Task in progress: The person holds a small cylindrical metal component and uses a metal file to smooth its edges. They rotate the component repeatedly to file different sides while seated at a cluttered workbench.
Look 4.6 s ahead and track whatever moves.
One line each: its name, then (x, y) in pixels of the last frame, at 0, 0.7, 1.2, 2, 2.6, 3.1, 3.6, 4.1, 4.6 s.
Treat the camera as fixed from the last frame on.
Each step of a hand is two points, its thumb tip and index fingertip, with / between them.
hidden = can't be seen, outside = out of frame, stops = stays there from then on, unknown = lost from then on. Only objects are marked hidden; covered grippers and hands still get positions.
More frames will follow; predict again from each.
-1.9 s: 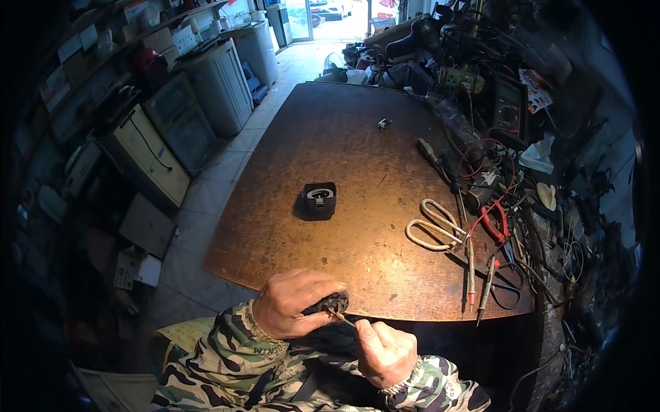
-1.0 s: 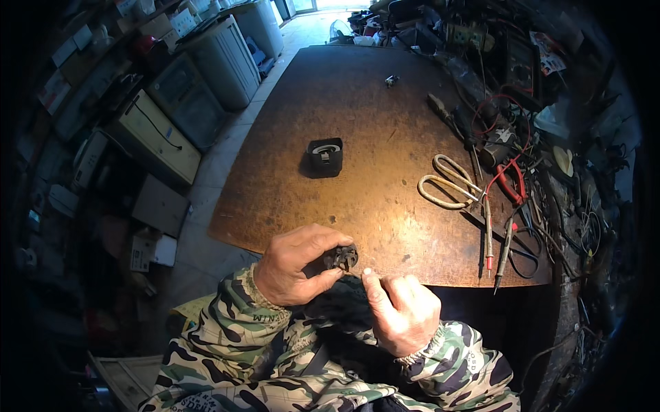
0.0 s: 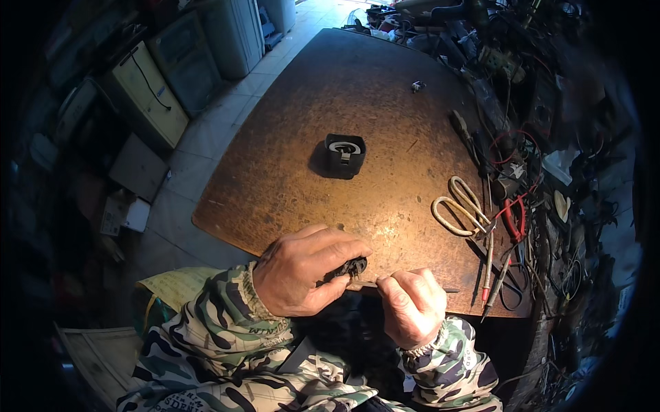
small black cylindrical component with metal prongs: (351, 268) (352, 270) (353, 273) (352, 271) (351, 273) (350, 268) (339, 265) (335, 267) (325, 269)
flat metal file: (373, 285) (370, 279) (370, 280) (371, 281) (369, 283) (371, 285) (373, 282) (362, 277) (363, 269)
left hand: (341, 277)/(367, 247) (342, 280)/(368, 249) (343, 281)/(370, 250) (342, 281)/(369, 250) (340, 281)/(368, 255) (341, 272)/(369, 249) (343, 272)/(354, 238) (337, 285)/(350, 237) (332, 289)/(338, 247)
right hand: (388, 289)/(380, 278) (385, 291)/(375, 276) (385, 291)/(376, 278) (387, 290)/(377, 278) (383, 291)/(376, 278) (385, 290)/(379, 280) (388, 287)/(384, 277) (374, 288)/(375, 267) (379, 285)/(379, 265)

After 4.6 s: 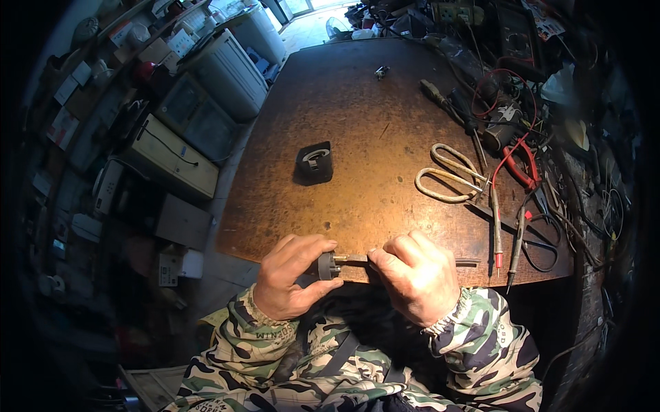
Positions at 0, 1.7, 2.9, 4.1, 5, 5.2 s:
small black cylindrical component with metal prongs: (328, 266) (330, 261) (334, 270) (316, 285) (312, 272) (311, 269)
flat metal file: (361, 260) (368, 258) (367, 260) (344, 273) (339, 271) (337, 269)
left hand: (341, 284)/(333, 243) (346, 280)/(331, 238) (345, 280)/(343, 246) (330, 286)/(311, 257) (329, 282)/(311, 243) (326, 280)/(310, 240)
right hand: (383, 272)/(375, 253) (389, 267)/(385, 249) (388, 272)/(382, 253) (370, 283)/(368, 270) (363, 293)/(356, 271) (362, 294)/(355, 272)

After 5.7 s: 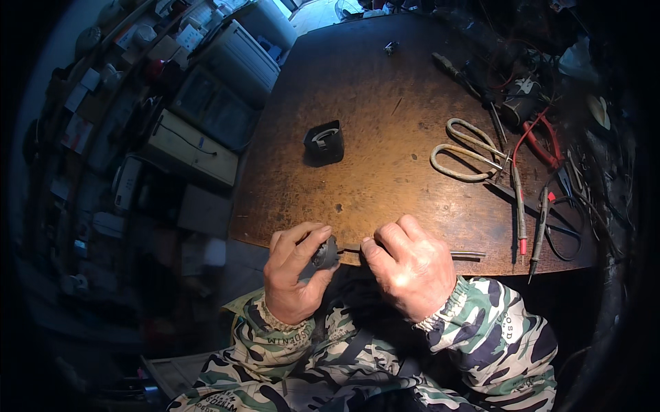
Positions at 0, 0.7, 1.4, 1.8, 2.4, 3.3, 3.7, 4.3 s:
small black cylindrical component with metal prongs: (326, 253) (319, 242) (346, 242) (329, 255) (345, 272) (358, 284) (357, 289) (356, 291)
flat metal file: (355, 248) (363, 248) (382, 246) (378, 258) (385, 270) (363, 264) (356, 268) (350, 267)
left hand: (335, 265)/(328, 227) (320, 257)/(321, 228) (349, 245)/(354, 212) (343, 264)/(324, 227) (369, 274)/(332, 259) (371, 285)/(341, 265) (368, 289)/(342, 271) (367, 296)/(343, 271)
right hand: (378, 264)/(374, 246) (385, 260)/(381, 243) (399, 257)/(393, 242) (400, 263)/(394, 250) (401, 282)/(393, 267) (391, 268)/(368, 255) (384, 280)/(375, 262) (382, 271)/(365, 254)

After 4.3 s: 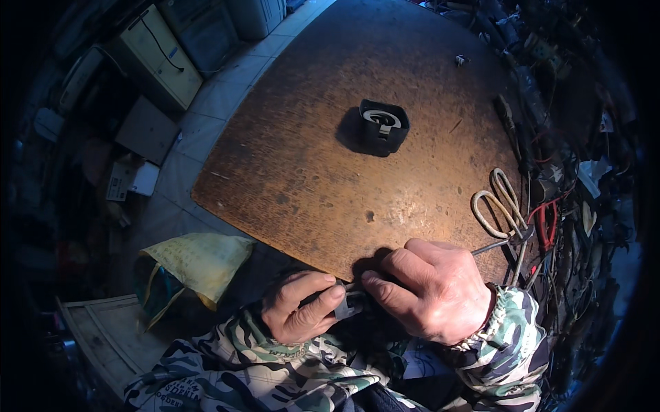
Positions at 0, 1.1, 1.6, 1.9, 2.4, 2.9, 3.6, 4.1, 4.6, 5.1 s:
flat metal file: (356, 285) (362, 284) (358, 284) (354, 283) (356, 283) (355, 284) (368, 281) (371, 280) (370, 281) (363, 281)
right hand: (393, 299)/(379, 276) (392, 292)/(381, 272) (393, 295)/(383, 274) (389, 293)/(380, 273) (390, 294)/(381, 276) (387, 296)/(381, 275) (391, 295)/(386, 275) (398, 287)/(389, 270) (394, 296)/(390, 277) (393, 294)/(389, 276)

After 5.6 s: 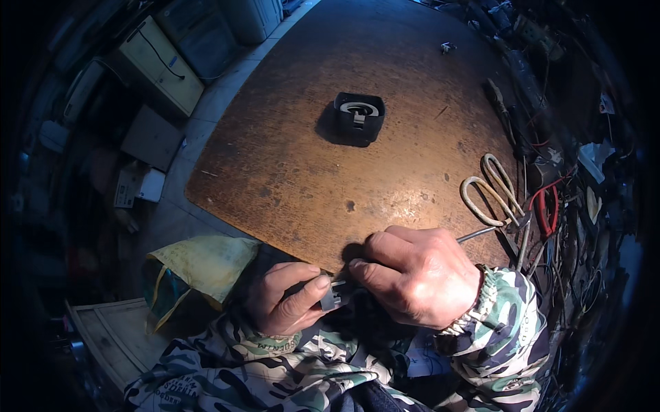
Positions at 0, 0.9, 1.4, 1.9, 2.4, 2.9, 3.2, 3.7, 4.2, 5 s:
flat metal file: (343, 277) (351, 272) (340, 277) (373, 257) (340, 276) (357, 273) (354, 274) (344, 277) (344, 276) (360, 275)
right hand: (380, 290)/(373, 270) (380, 286)/(378, 270) (378, 287)/(376, 270) (387, 271)/(390, 252) (376, 292)/(369, 272) (384, 289)/(381, 269) (382, 292)/(378, 273) (380, 294)/(376, 275) (382, 293)/(378, 274) (386, 290)/(382, 273)

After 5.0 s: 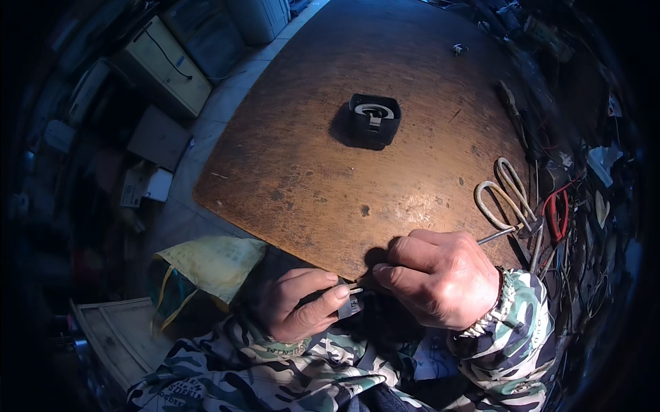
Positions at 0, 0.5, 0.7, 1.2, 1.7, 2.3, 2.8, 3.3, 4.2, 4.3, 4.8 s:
small black cylindrical component with metal prongs: (346, 305) (341, 307) (340, 307) (325, 342) (333, 315) (332, 314) (339, 329) (352, 304) (340, 277) (338, 277) (330, 280)
flat metal file: (367, 280) (387, 226) (395, 232) (368, 372) (377, 359) (369, 339) (369, 332) (377, 315) (368, 290) (368, 288) (363, 285)
left hand: (344, 304)/(346, 287) (346, 310)/(343, 298) (350, 310)/(342, 295) (312, 371)/(343, 312) (310, 292)/(353, 303) (317, 284)/(350, 308) (325, 304)/(349, 317) (349, 306)/(367, 284) (352, 279)/(344, 253) (355, 283)/(343, 253) (349, 284)/(320, 258)
right hand: (393, 295)/(389, 278) (405, 239)/(406, 222) (401, 238)/(407, 218) (353, 362)/(345, 348) (381, 349)/(354, 340) (382, 353)/(376, 338) (380, 356)/(378, 343) (386, 349)/(385, 332) (377, 330)/(384, 306) (376, 329)/(382, 304) (385, 335)/(379, 301)

